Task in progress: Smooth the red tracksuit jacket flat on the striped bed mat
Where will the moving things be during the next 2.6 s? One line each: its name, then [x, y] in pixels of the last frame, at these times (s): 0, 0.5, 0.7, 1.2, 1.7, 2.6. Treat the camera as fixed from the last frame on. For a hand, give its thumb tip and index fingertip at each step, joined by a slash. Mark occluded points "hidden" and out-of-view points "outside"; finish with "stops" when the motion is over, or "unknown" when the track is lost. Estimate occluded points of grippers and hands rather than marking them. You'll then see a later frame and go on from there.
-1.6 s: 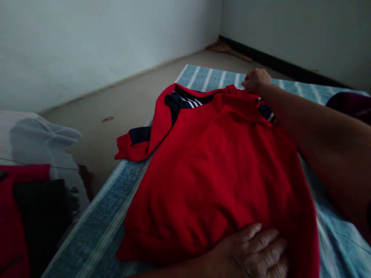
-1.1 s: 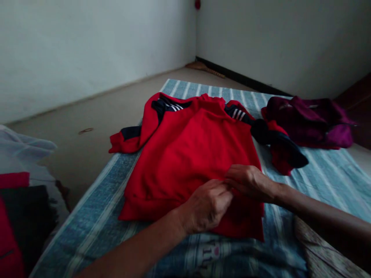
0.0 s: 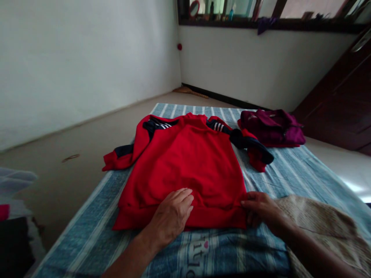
left hand: [189, 204]/[195, 200] [188, 208]/[195, 202] [188, 212]/[195, 203] [179, 204]/[187, 200] [131, 193]/[125, 197] [115, 197]/[116, 201]
right hand: [238, 202]/[240, 205] [244, 203]/[245, 202] [227, 204]/[226, 210] [196, 209]/[189, 212] [182, 229]/[176, 211] [176, 237]/[173, 209]

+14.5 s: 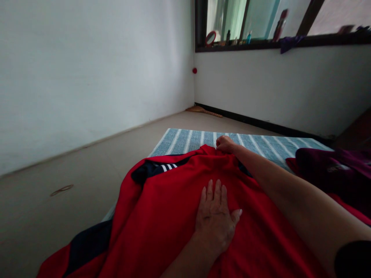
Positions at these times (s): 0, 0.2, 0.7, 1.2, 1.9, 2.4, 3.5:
red tracksuit jacket: [206, 224] [206, 224] [206, 226] [209, 227] [210, 240] [208, 239] [208, 222]
right hand: [214, 149]/[216, 147] [214, 148]/[215, 146] [221, 145]/[224, 144] [269, 173]/[272, 171] [250, 199]/[245, 184] [246, 206]/[243, 188] [215, 157]/[215, 153]

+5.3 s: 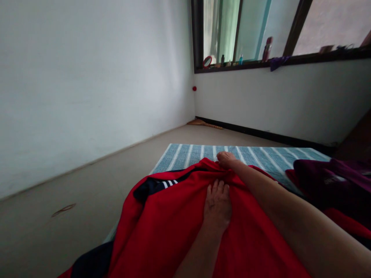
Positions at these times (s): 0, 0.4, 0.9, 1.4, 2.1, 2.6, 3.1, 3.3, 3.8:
left hand: [223, 196]/[227, 186] [225, 196]/[226, 185] [224, 195]/[226, 184] [226, 196]/[227, 185] [224, 193]/[227, 184] [226, 195]/[228, 182] [218, 187]/[224, 186] [200, 178]/[207, 175] [174, 167]/[174, 168]

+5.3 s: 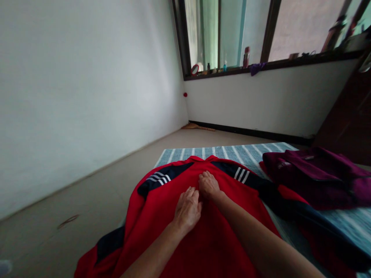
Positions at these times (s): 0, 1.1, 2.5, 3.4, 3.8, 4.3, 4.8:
red tracksuit jacket: [197, 232] [204, 232] [208, 240] [207, 246] [207, 244] [203, 238] [209, 237]
left hand: [198, 202]/[199, 192] [217, 179]/[209, 172] [218, 177]/[207, 170] [230, 220]/[213, 201] [228, 220]/[213, 202] [239, 210]/[231, 196] [239, 212]/[230, 195]
right hand: [198, 182]/[199, 180] [216, 175]/[216, 169] [245, 248]/[241, 221] [247, 263]/[242, 230] [260, 232]/[254, 221] [255, 197]/[259, 204] [262, 194]/[264, 201]

